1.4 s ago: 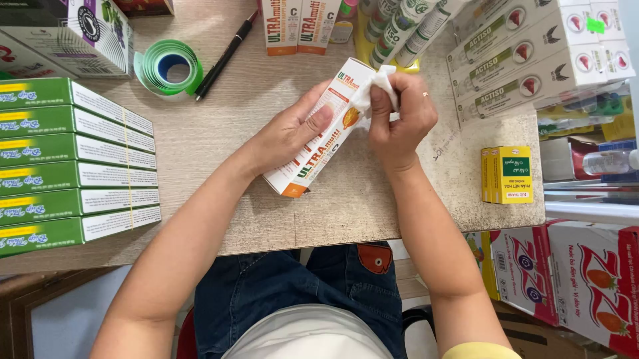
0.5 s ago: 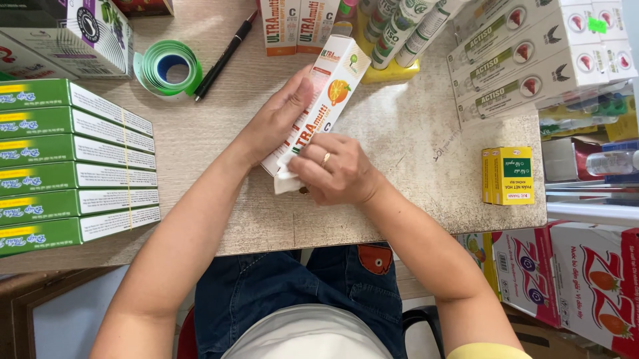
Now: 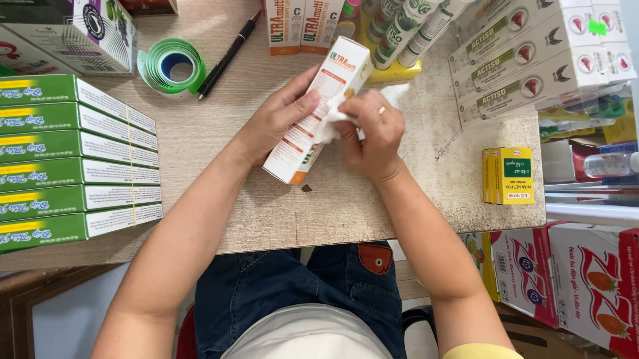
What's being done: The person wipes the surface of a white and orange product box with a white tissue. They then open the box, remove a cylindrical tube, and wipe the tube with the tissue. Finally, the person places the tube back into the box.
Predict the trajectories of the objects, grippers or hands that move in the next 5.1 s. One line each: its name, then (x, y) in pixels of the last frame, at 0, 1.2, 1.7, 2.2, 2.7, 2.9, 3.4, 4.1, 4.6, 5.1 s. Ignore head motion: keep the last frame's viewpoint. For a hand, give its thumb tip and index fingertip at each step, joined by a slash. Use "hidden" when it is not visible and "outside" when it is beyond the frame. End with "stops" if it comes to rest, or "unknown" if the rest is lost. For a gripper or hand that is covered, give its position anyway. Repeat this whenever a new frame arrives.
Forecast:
white and orange product box: (318, 110) (319, 110) (311, 106) (308, 102) (313, 104) (319, 116) (318, 125) (312, 109) (315, 119) (312, 127)
white tissue: (337, 118) (328, 123) (320, 107) (288, 150) (291, 132) (339, 80) (350, 74) (272, 171) (335, 85) (350, 76)
left hand: (317, 95)/(325, 65) (318, 95)/(325, 70) (296, 77)/(307, 61) (294, 72)/(304, 61) (300, 75)/(313, 63) (313, 86)/(325, 76) (304, 81)/(333, 79) (286, 68)/(316, 64) (310, 82)/(327, 75) (314, 90)/(328, 85)
right hand: (334, 113)/(343, 109) (334, 112)/(344, 90) (315, 127)/(320, 93) (295, 161)/(286, 153) (303, 143)/(298, 134) (341, 100)/(338, 85) (348, 103)/(353, 67) (300, 184)/(271, 165) (348, 103)/(341, 78) (356, 94)/(354, 71)

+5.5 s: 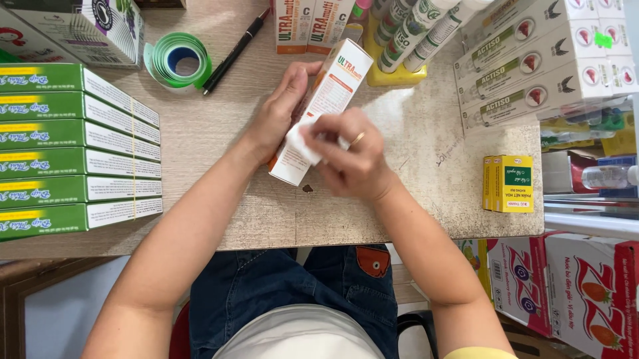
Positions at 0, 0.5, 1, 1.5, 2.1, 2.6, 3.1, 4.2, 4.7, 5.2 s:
white and orange product box: (321, 112) (325, 112) (323, 114) (328, 110) (325, 108) (333, 113) (324, 129) (312, 134) (311, 131) (296, 105)
white tissue: (304, 142) (326, 105) (360, 80) (332, 108) (294, 167) (322, 109) (398, 85) (382, 87) (383, 92) (374, 77)
left hand: (300, 69)/(327, 68) (310, 74)/(332, 69) (323, 87)/(324, 67) (310, 75)/(331, 66) (310, 75)/(325, 61) (308, 76)/(333, 54) (330, 136)/(344, 68) (309, 130)/(350, 86) (315, 124)/(349, 84) (292, 99)/(329, 89)
right hand: (322, 154)/(306, 138) (344, 120)/(330, 98) (362, 91)/(365, 72) (344, 116)/(343, 104) (316, 190)/(301, 176) (333, 134)/(325, 114) (401, 94)/(402, 89) (388, 104)/(375, 88) (382, 110)/(372, 87) (382, 88)/(376, 82)

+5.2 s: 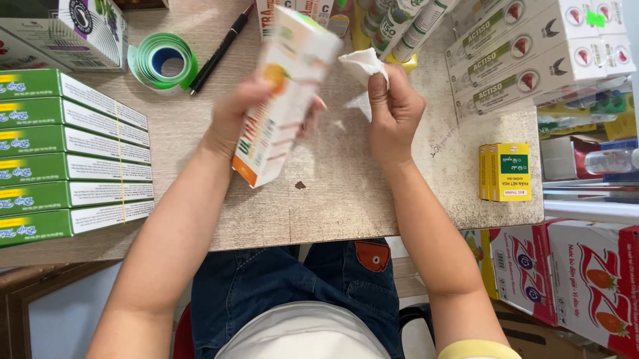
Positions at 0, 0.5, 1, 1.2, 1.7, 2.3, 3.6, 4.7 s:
white and orange product box: (284, 98) (204, 65) (251, 61) (247, 57) (248, 59) (261, 64) (263, 67) (260, 70)
white tissue: (363, 66) (312, 102) (321, 100) (316, 111) (317, 103) (315, 110) (300, 136) (315, 119)
left hand: (277, 91)/(316, 80) (158, 45)/(201, 26) (232, 47)/(267, 45) (226, 43)/(258, 34) (231, 44)/(266, 43) (242, 49)/(277, 49) (249, 59)/(281, 53) (246, 58)/(282, 50)
right hand: (372, 77)/(365, 71) (321, 112)/(324, 106) (326, 108)/(327, 96) (324, 118)/(326, 100) (336, 97)/(316, 99) (321, 111)/(323, 67) (299, 132)/(312, 91) (319, 114)/(312, 95)

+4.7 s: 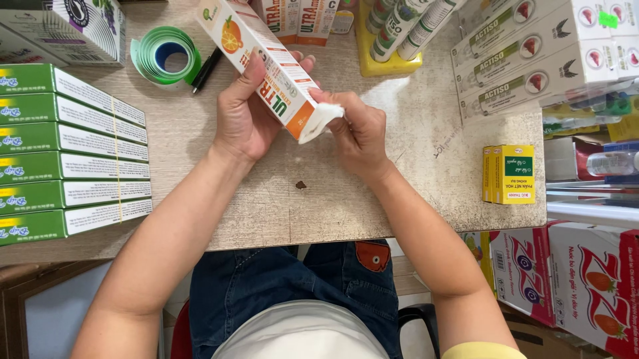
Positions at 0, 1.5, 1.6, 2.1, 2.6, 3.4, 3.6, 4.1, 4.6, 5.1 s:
white and orange product box: (264, 68) (308, 58) (302, 55) (308, 66) (285, 67) (266, 53) (266, 55) (257, 54) (265, 56) (266, 58)
white tissue: (319, 121) (383, 57) (385, 61) (375, 104) stops
left hand: (249, 56)/(286, 48) (308, 105)/(284, 19) (308, 101)/(279, 18) (316, 98)/(298, 22) (297, 75)/(306, 31) (276, 67)/(299, 30) (277, 68)/(302, 30) (280, 65)/(302, 35) (280, 67)/(308, 42) (281, 69)/(305, 43)
right hand: (323, 114)/(317, 94) (382, 57)/(360, 58) (384, 59)/(364, 64) (400, 56)/(404, 62) (363, 91)/(346, 51) (345, 96)/(334, 57) (345, 90)/(337, 58) (342, 96)/(338, 58) (352, 98)/(346, 72) (351, 100)/(341, 71)

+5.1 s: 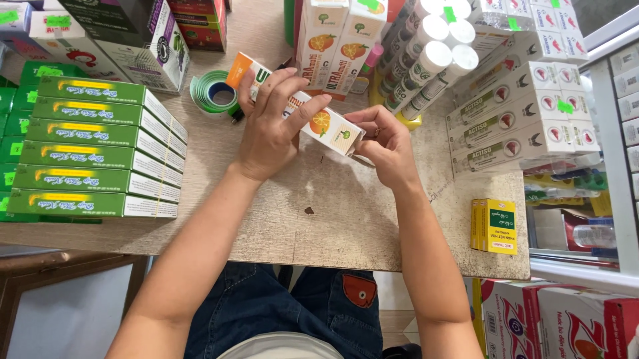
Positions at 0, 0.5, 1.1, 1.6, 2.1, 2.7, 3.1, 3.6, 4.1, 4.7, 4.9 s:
white and orange product box: (296, 105) (303, 103) (295, 97) (282, 92) (266, 89) (258, 77) (248, 73) (247, 63) (255, 83) (271, 76) (296, 94)
white tube with yellow cap: hidden hidden hidden hidden hidden hidden (337, 129) (399, 133) (386, 159) (367, 148) (363, 149)
left hand: (305, 114)/(328, 97) (303, 109)/(310, 78) (293, 103)/(304, 71) (290, 95)/(297, 80) (318, 123)/(328, 119) (303, 112)/(313, 112) (285, 94)/(296, 90) (265, 78)/(259, 69) (268, 86)/(241, 69) (277, 101)/(242, 51) (300, 116)/(281, 72)
right hand: (357, 144)/(352, 120) (369, 145)/(356, 123) (355, 142)/(340, 139) (334, 133)/(339, 105) (364, 117)/(333, 120) (335, 138)/(322, 122) (340, 130)/(329, 120) (478, 113)/(451, 97) (450, 113)/(423, 104) (419, 110)/(406, 99) (413, 108)/(399, 97)

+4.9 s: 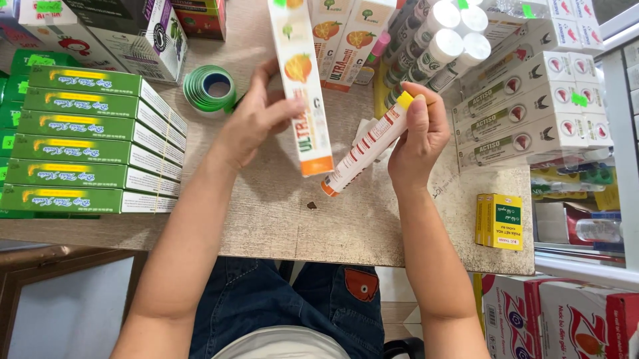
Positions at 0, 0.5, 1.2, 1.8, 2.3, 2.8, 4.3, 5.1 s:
white and orange product box: (301, 85) (288, 108) (281, 115) stops
white tube with yellow cap: (367, 144) (384, 140) (314, 96) (308, 107) (386, 93) (371, 97) (367, 117) (369, 109)
left hand: (303, 108)/(283, 61) (304, 108)/(266, 59) (274, 84)/(265, 58) (311, 118)/(273, 65) (340, 151)/(348, 119) (337, 150)/(359, 137) (349, 179)/(357, 132) (347, 179)/(353, 132)
right hand: (422, 101)/(407, 90) (398, 102)/(382, 102) (382, 110)/(355, 115) (350, 129)/(340, 101) (390, 148)/(443, 87) (381, 129)/(352, 100) (380, 120)/(349, 108) (374, 119)/(348, 115)

